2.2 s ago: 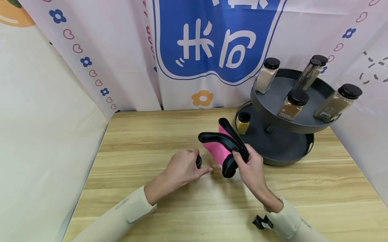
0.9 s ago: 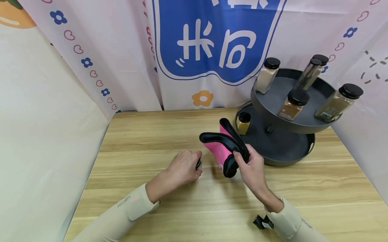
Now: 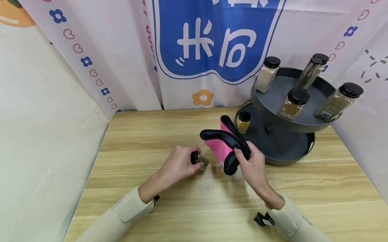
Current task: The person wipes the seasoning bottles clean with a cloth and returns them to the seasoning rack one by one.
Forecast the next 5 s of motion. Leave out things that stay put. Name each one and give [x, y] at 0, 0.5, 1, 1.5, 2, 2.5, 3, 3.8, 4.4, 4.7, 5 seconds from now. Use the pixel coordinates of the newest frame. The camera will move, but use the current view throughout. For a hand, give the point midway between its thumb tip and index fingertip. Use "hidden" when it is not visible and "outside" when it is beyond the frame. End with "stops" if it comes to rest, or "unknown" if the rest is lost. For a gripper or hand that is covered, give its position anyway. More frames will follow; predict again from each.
pink and black cloth: [224, 145] [226, 142] [228, 135] [228, 137] [227, 135] [227, 136] [223, 136] [219, 147] [218, 146] [222, 136] [222, 137]
green-label seasoning bottle with black cap: [200, 160] [202, 154] [202, 147] [201, 144] [201, 145] [200, 144] [198, 145] stops
left hand: [196, 160] [198, 152] [194, 145] [193, 144] [193, 144] [192, 143] [190, 143] stops
right hand: [229, 148] [231, 146] [232, 143] [230, 145] [228, 143] [227, 143] [224, 144] [220, 148] [219, 147] [223, 145] [223, 145]

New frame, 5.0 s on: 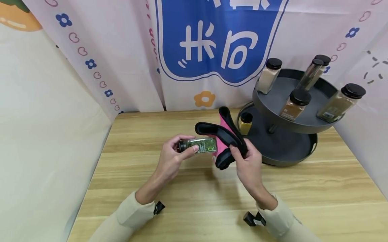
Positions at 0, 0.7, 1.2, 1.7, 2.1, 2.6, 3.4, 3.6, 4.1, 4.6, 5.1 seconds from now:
pink and black cloth: [224, 138] [218, 143] [217, 123] [215, 115] [207, 115] [205, 121] [205, 127] stops
green-label seasoning bottle with black cap: [198, 146] [197, 150] [196, 161] [197, 170] [199, 178] [199, 184] [200, 185] [200, 184] [198, 183] stops
left hand: [191, 144] [191, 148] [192, 158] [194, 170] [196, 179] [196, 184] stops
right hand: [225, 146] [219, 144] [219, 123] [216, 114] [206, 117] [195, 128] [193, 142] [194, 141] [202, 144] [230, 150] [261, 150]

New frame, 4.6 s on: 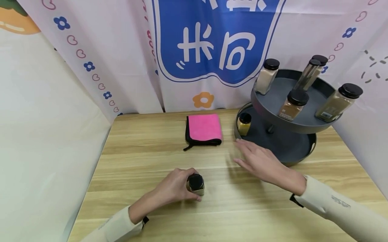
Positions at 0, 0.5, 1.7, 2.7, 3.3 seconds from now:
green-label seasoning bottle with black cap: [196, 184] [197, 183] [247, 139] [264, 140] [261, 143]
left hand: [194, 188] [196, 186] [244, 146] [261, 144] [256, 147]
right hand: [229, 151] [260, 151] [275, 162] stops

